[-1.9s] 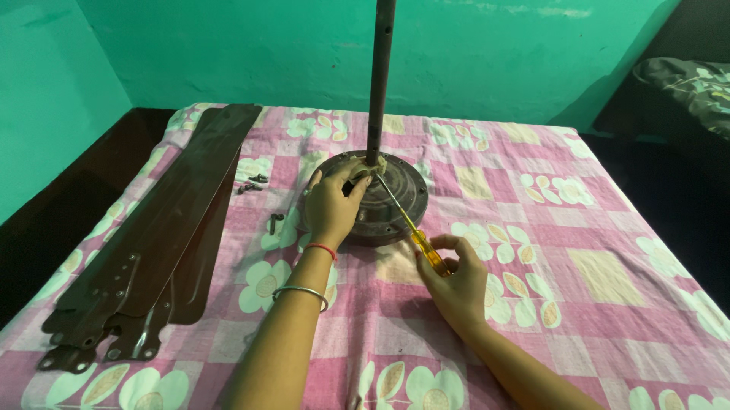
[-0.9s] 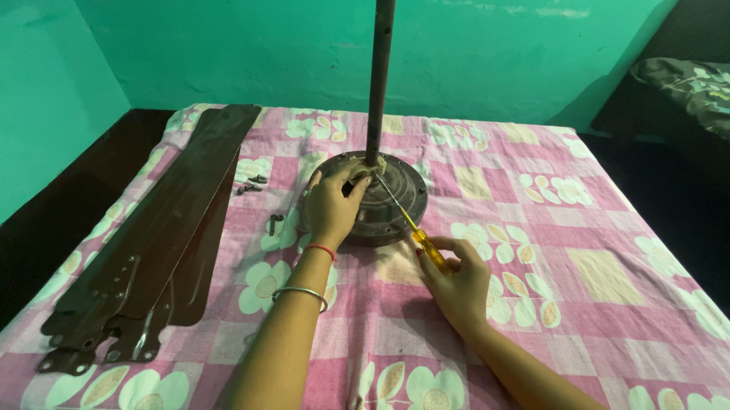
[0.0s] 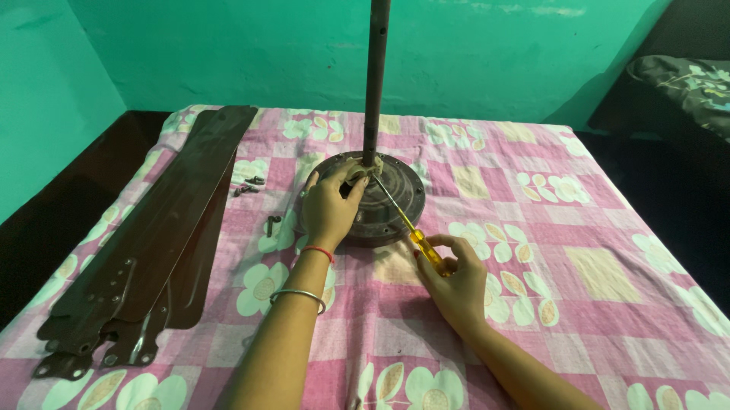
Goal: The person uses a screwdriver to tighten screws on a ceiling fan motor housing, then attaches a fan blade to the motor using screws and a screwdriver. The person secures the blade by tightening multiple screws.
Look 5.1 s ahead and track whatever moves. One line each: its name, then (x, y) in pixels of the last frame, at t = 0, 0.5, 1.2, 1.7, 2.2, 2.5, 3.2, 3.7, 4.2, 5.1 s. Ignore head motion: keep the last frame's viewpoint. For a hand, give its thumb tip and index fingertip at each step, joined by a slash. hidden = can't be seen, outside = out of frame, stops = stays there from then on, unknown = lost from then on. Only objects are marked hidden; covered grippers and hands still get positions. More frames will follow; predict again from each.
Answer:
right hand: (421, 257)/(430, 242) (421, 257)/(426, 240) (415, 247)/(420, 229) (417, 245)/(414, 234) (418, 244)/(419, 235) (425, 248)/(427, 224) (424, 254)/(421, 226) (409, 256)/(412, 232) (408, 252)/(416, 230) (409, 245)/(402, 240)

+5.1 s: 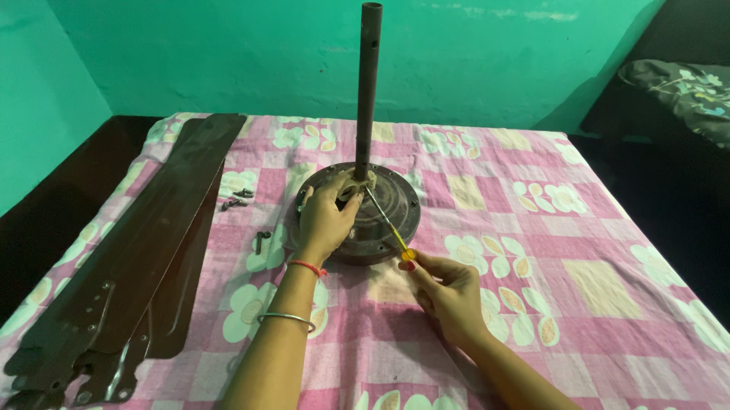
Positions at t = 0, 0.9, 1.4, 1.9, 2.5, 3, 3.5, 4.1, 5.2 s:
yellow-handled screwdriver: (403, 245) (408, 246) (409, 245) (404, 247) (414, 239) (413, 302) (417, 295) stops
left hand: (361, 196)/(360, 172) (362, 195)/(360, 171) (363, 195)/(359, 172) (361, 196)/(360, 173) (361, 195)/(357, 171) (364, 198)/(360, 171) (362, 194)/(354, 175) (346, 192)/(316, 167) (307, 215)/(303, 204)
right hand: (409, 263)/(401, 258) (415, 268)/(415, 251) (413, 265)/(423, 251) (409, 268)/(411, 251) (423, 258)/(426, 237) (441, 312)/(418, 292) (430, 219)/(431, 204) (419, 219)/(405, 216) (418, 215)/(412, 202)

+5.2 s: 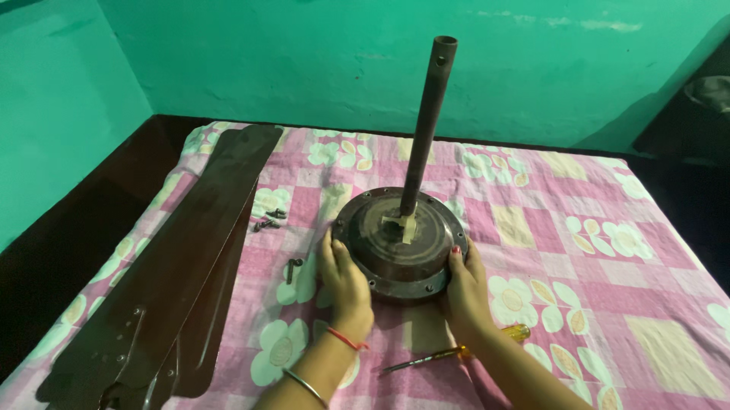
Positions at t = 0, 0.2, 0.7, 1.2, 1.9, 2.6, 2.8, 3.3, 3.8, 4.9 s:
long dark bolt: (290, 271) (290, 271) (290, 271) (290, 271) (365, 235) (438, 200) (436, 202) hidden hidden (423, 197)
left hand: (336, 241)/(332, 227) (339, 246)/(330, 230) (324, 227)/(315, 207) (283, 255)/(281, 254) (312, 210)/(310, 202) (379, 191)/(375, 191) (383, 195)/(378, 193) (386, 197)/(385, 196) (396, 200)/(396, 198) (410, 206)/(400, 197)
right hand: (456, 249)/(449, 232) (458, 243)/(448, 225) (417, 262)/(440, 218) (302, 254)/(294, 247) (341, 246)/(337, 235) (426, 202)/(430, 189) (423, 204)/(425, 189) (417, 211)/(417, 194) (422, 210)/(421, 196) (430, 208)/(428, 192)

